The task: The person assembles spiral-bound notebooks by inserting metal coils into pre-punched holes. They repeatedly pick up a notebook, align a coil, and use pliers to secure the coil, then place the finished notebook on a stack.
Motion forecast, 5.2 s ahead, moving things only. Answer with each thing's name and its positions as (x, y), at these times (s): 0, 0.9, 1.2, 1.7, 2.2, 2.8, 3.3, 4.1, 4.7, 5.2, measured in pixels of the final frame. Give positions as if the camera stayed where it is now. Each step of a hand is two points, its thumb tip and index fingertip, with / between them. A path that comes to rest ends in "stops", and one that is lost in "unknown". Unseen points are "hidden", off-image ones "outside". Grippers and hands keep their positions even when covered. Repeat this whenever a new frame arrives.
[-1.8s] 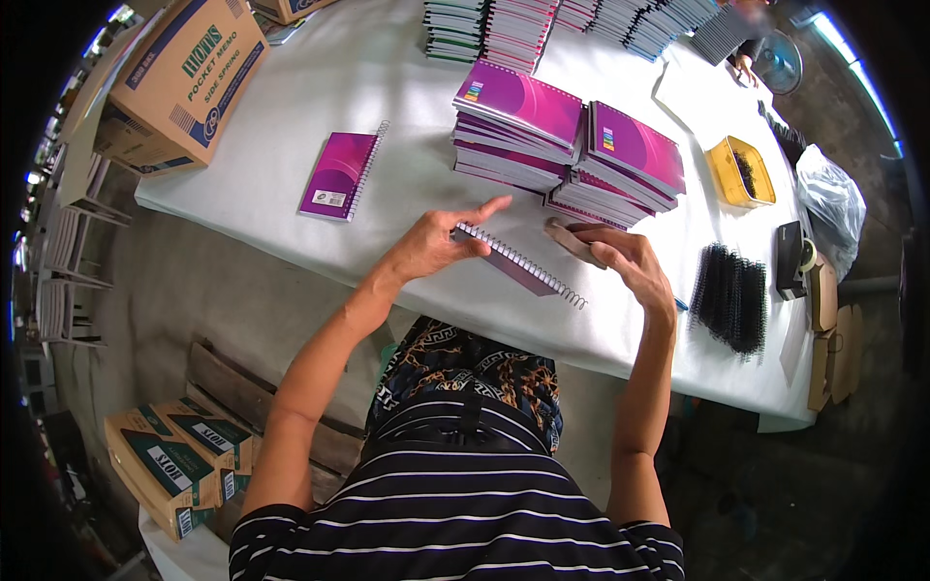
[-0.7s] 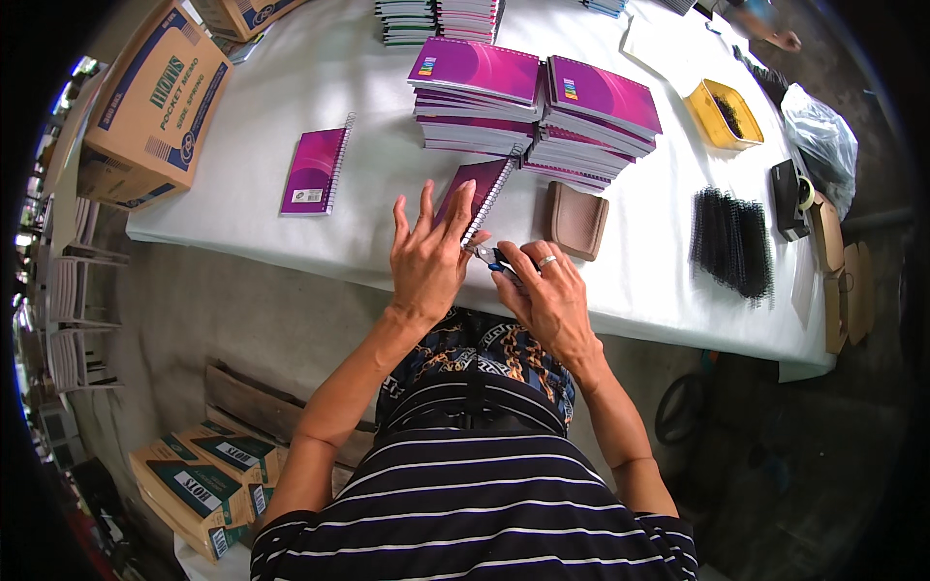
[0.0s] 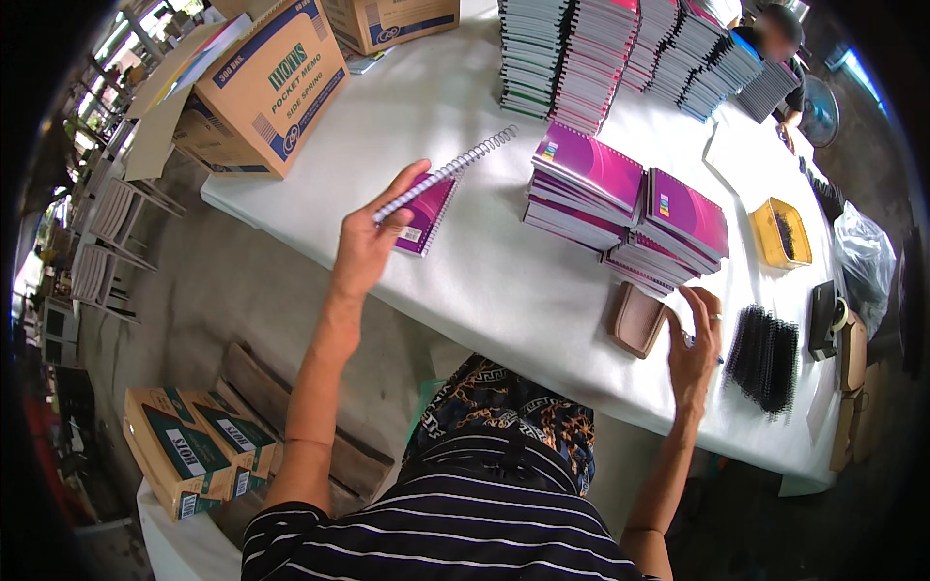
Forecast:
purple notebook: (433, 180) (417, 216) (412, 209) stops
purple notebook: (589, 166) (581, 160) (581, 177) (554, 303) (546, 306) (547, 304) (546, 299) (542, 300) (539, 328) (541, 300)
black spiral coil: hidden hidden hidden hidden hidden hidden (633, 328) (632, 329) (619, 366) (627, 352)
brown rubber pad: (636, 320) (636, 320) (636, 320) (636, 320) (636, 320) (636, 320) (636, 320) (636, 320) (630, 347) (620, 323)
left hand: (419, 210)/(419, 160) (409, 218)/(423, 188) (453, 184)/(461, 168) (545, 309)/(563, 247) (576, 328)/(606, 280) (573, 318)/(610, 277) (577, 312)/(614, 271) (577, 318)/(610, 273) (561, 347)/(613, 293) (576, 327)/(603, 261)
right hand: (669, 313)/(681, 286) (588, 183)/(591, 150) (589, 217)/(576, 179) (566, 324)/(580, 305) (577, 329)/(592, 304) (751, 315)/(752, 311) (613, 325)/(612, 309) (605, 323)/(616, 311) (651, 367)/(625, 341) (639, 337)/(608, 307)

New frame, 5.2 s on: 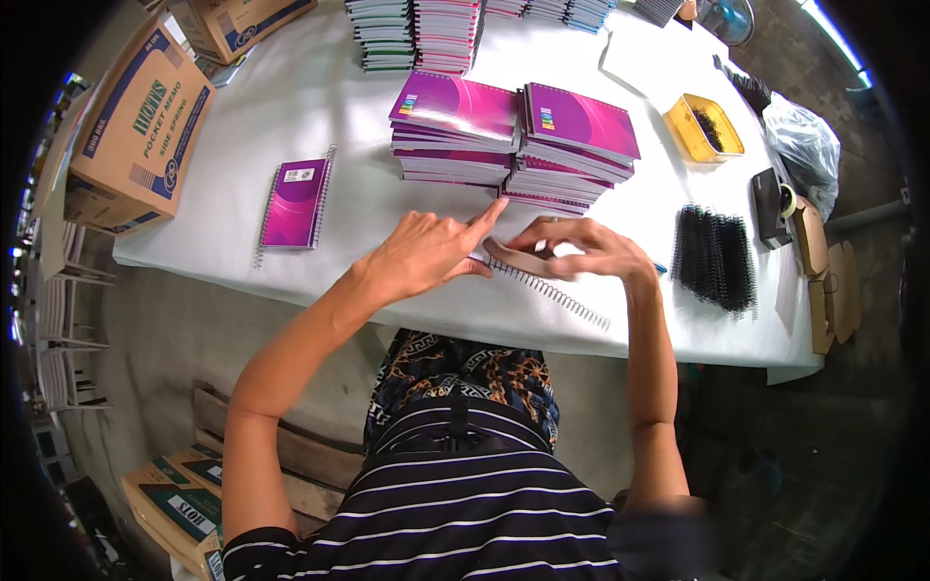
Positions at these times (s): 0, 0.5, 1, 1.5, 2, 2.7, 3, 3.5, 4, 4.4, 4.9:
purple notebook: (440, 257) (458, 243) (477, 237) (498, 247) (503, 251) (504, 252) (486, 258) (453, 222) (437, 221) (282, 186) (297, 198)
black spiral coil: (546, 289) (520, 270) (535, 250) (537, 255) (518, 252) (511, 257) (498, 251) (465, 223) (456, 223) (300, 175) (321, 193)
brown rubber pad: (526, 260) (511, 236) (517, 225) (533, 227) (509, 227) (559, 239) (553, 244) stops
blue-handled pliers: (658, 269) (658, 269) (658, 269) (658, 269) (658, 269) (658, 269) (625, 266) (475, 314) (462, 322) (639, 265) (640, 281)
left hand: (485, 275)/(497, 198) (466, 264)/(472, 185) (475, 251)/(462, 148) (492, 251)/(461, 160) (493, 253)/(465, 164) (479, 257)/(494, 231) (461, 256)/(473, 215) (437, 251)/(457, 201) (413, 255)/(448, 201) (294, 218)/(297, 171) (325, 250)/(306, 188)
right hand: (552, 270)/(516, 245) (518, 241)/(503, 228) (547, 233)/(506, 221) (565, 225)/(521, 219) (518, 236)/(511, 221) (568, 269)/(571, 228) (620, 283)/(626, 254) (484, 311)/(484, 270) (478, 304)/(463, 291) (640, 261)/(647, 243) (475, 147)/(469, 115)

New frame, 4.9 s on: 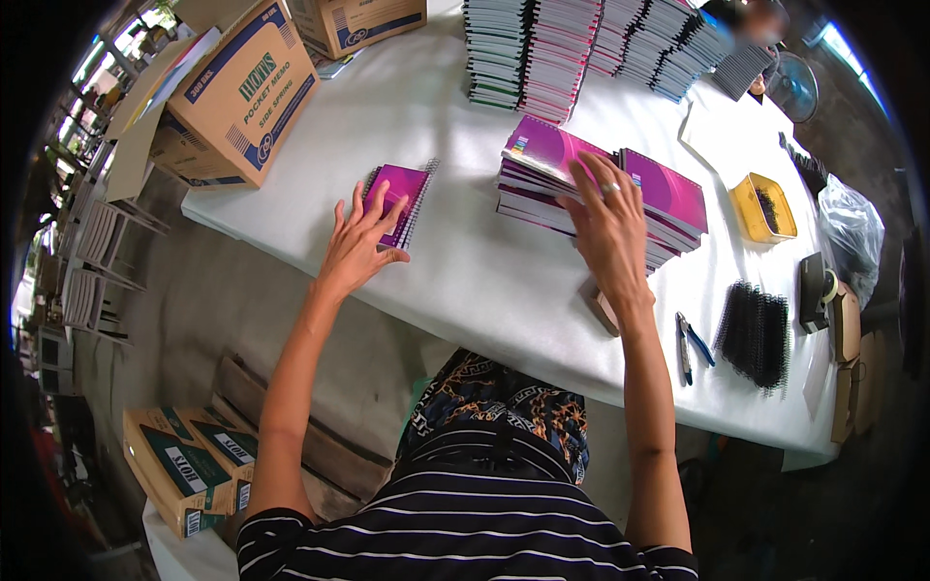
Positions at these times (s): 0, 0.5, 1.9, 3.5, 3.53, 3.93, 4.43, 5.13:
purple notebook: (561, 155) (523, 260) (523, 297) (520, 295) (521, 294) (516, 298) (512, 303) (531, 301)
black spiral coil: hidden hidden (715, 327) (610, 320) (610, 320) (611, 348) (593, 347) (592, 322)
brown rubber pad: (603, 306) (603, 306) (603, 306) (603, 306) (603, 306) (625, 293) (587, 315) (591, 298)
left hand: (409, 259)/(405, 196) (499, 231)/(522, 224) (559, 321)/(590, 271) (559, 313)/(587, 267) (559, 313)/(589, 267) (556, 325)/(595, 296) (538, 321)/(580, 266) (546, 314)/(556, 257)
right hand: (574, 198)/(574, 168) (544, 307)/(536, 274) (726, 304)/(728, 297) (595, 322)/(598, 302) (595, 321)/(599, 302) (597, 320)/(614, 307) (611, 339)/(588, 311) (633, 309)/(593, 297)

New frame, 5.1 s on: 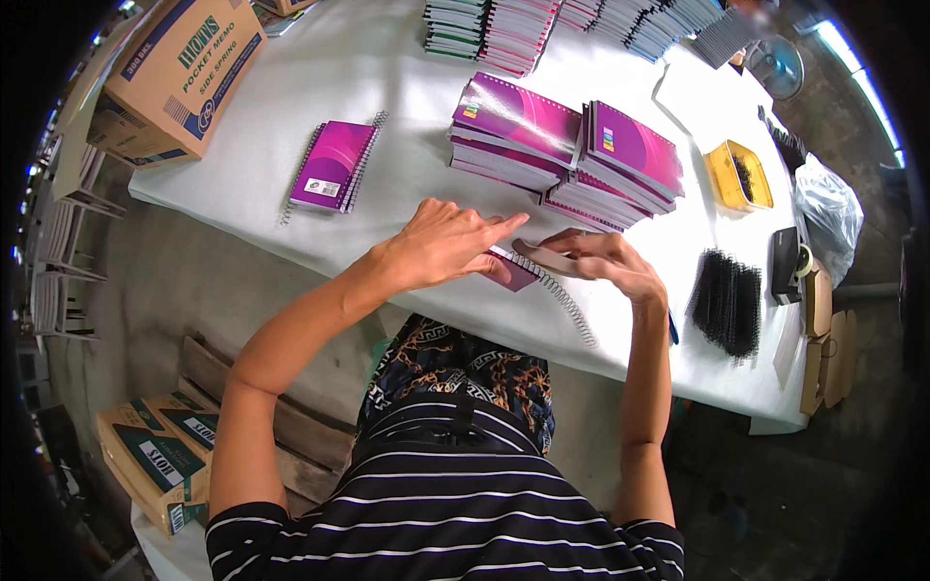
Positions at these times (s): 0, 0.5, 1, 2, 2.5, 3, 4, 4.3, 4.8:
purple notebook: (487, 263) (484, 258) (486, 257) (493, 248) (493, 260) (474, 217) (338, 139) (355, 145) (337, 168)
black spiral coil: (554, 286) (541, 277) (522, 274) (499, 237) (502, 251) (482, 229) (345, 137) (362, 128) (305, 175)
brown rubber pad: (552, 260) (551, 252) (530, 249) (587, 265) (602, 267) stops
blue-handled pliers: (671, 325) (671, 325) (671, 325) (671, 325) (671, 325) (601, 299) (663, 295) (661, 308) (661, 308)
left hand: (503, 276)/(513, 215) (489, 268)/(512, 192) (483, 263)/(457, 160) (463, 254)/(481, 189) (460, 261)/(486, 219) (460, 258)/(451, 202) (334, 182)/(326, 131) (288, 160)/(330, 103) (326, 162)/(330, 129)
right hand: (599, 274)/(555, 259) (577, 260)/(545, 242) (556, 249)/(525, 233) (586, 276)/(592, 255) (581, 268)/(606, 238) (586, 307)/(600, 278) (656, 296)/(668, 278) (450, 216)/(491, 138) (387, 192)/(383, 171)

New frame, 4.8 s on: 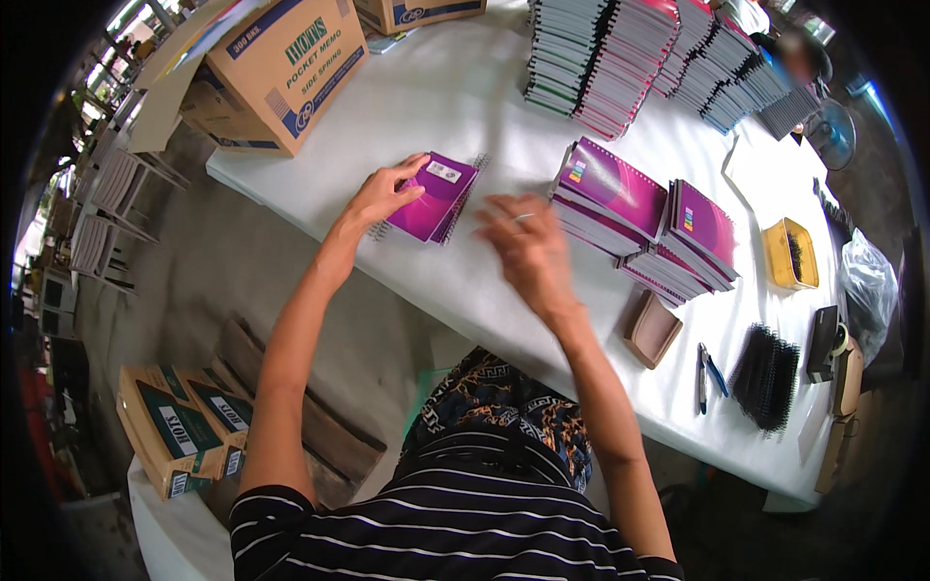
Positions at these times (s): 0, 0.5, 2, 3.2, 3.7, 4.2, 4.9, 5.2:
purple notebook: (612, 187) (596, 202) (562, 318) (556, 306) (551, 311) (544, 309) (529, 327) (543, 323)
black spiral coil: hidden hidden hidden (630, 332) (622, 358) (623, 342) (612, 366) (617, 373)
left hand: (420, 190)/(427, 158) (487, 188)/(488, 169) (576, 336)/(615, 306) (584, 324)/(622, 286) (580, 341)/(609, 311) (576, 332)/(605, 301) (556, 344)/(596, 322) (558, 339)/(606, 299)
right hand: (486, 233)/(485, 212) (601, 243)/(588, 203) (751, 335)/(755, 334) (614, 338)/(624, 322) (605, 365)/(627, 327) (604, 345)/(605, 331) (630, 368)/(662, 332) (643, 376)/(642, 318)

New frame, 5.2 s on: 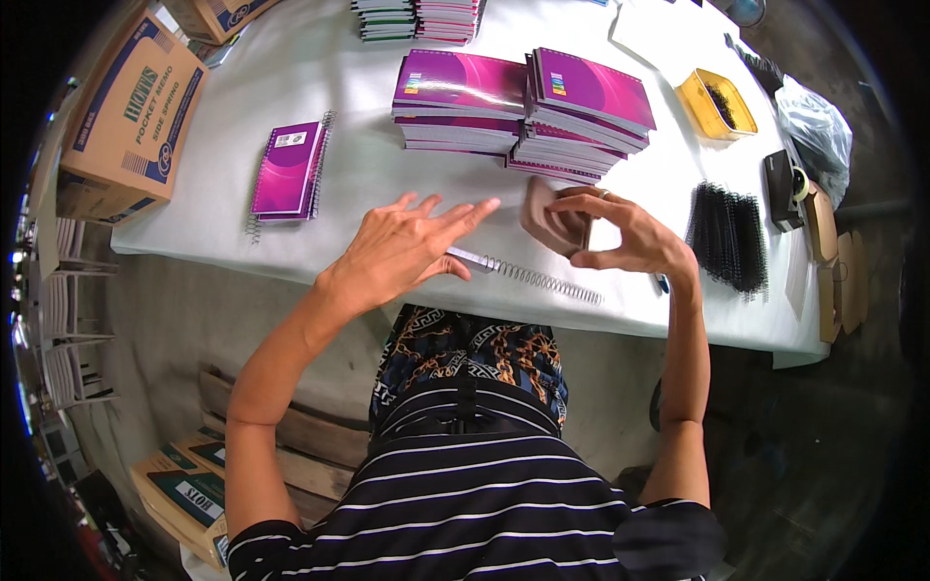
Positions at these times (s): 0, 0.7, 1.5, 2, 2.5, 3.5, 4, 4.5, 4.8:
purple notebook: (433, 256) (444, 244) (458, 237) (463, 239) (411, 210) (425, 208) (418, 202) (313, 180) (289, 162)
black spiral coil: (542, 280) (524, 269) (492, 244) (476, 235) (423, 201) (440, 210) (429, 203) (323, 171) (311, 155)
brown rubber pad: (557, 219) (528, 226) (485, 216) (472, 206) (557, 216) (531, 225) stops
blue-handled pliers: (663, 280) (663, 280) (663, 280) (663, 280) (663, 280) (459, 276) (433, 275) (594, 237) (622, 230)
left hand: (464, 266)/(498, 205) (460, 254)/(479, 173) (454, 239)/(413, 149) (452, 237)/(414, 151) (399, 226)/(406, 179) (429, 247)/(419, 190) (397, 249)/(401, 186) (321, 210)/(297, 157) (324, 214)/(301, 146)
right hand: (577, 274)/(555, 212) (551, 246)/(512, 226) (519, 225)/(496, 214) (497, 213)/(480, 205) (558, 256)/(558, 212) (469, 294)/(474, 254) (447, 286)/(441, 249) (576, 234)/(573, 221) (604, 235)/(616, 207)

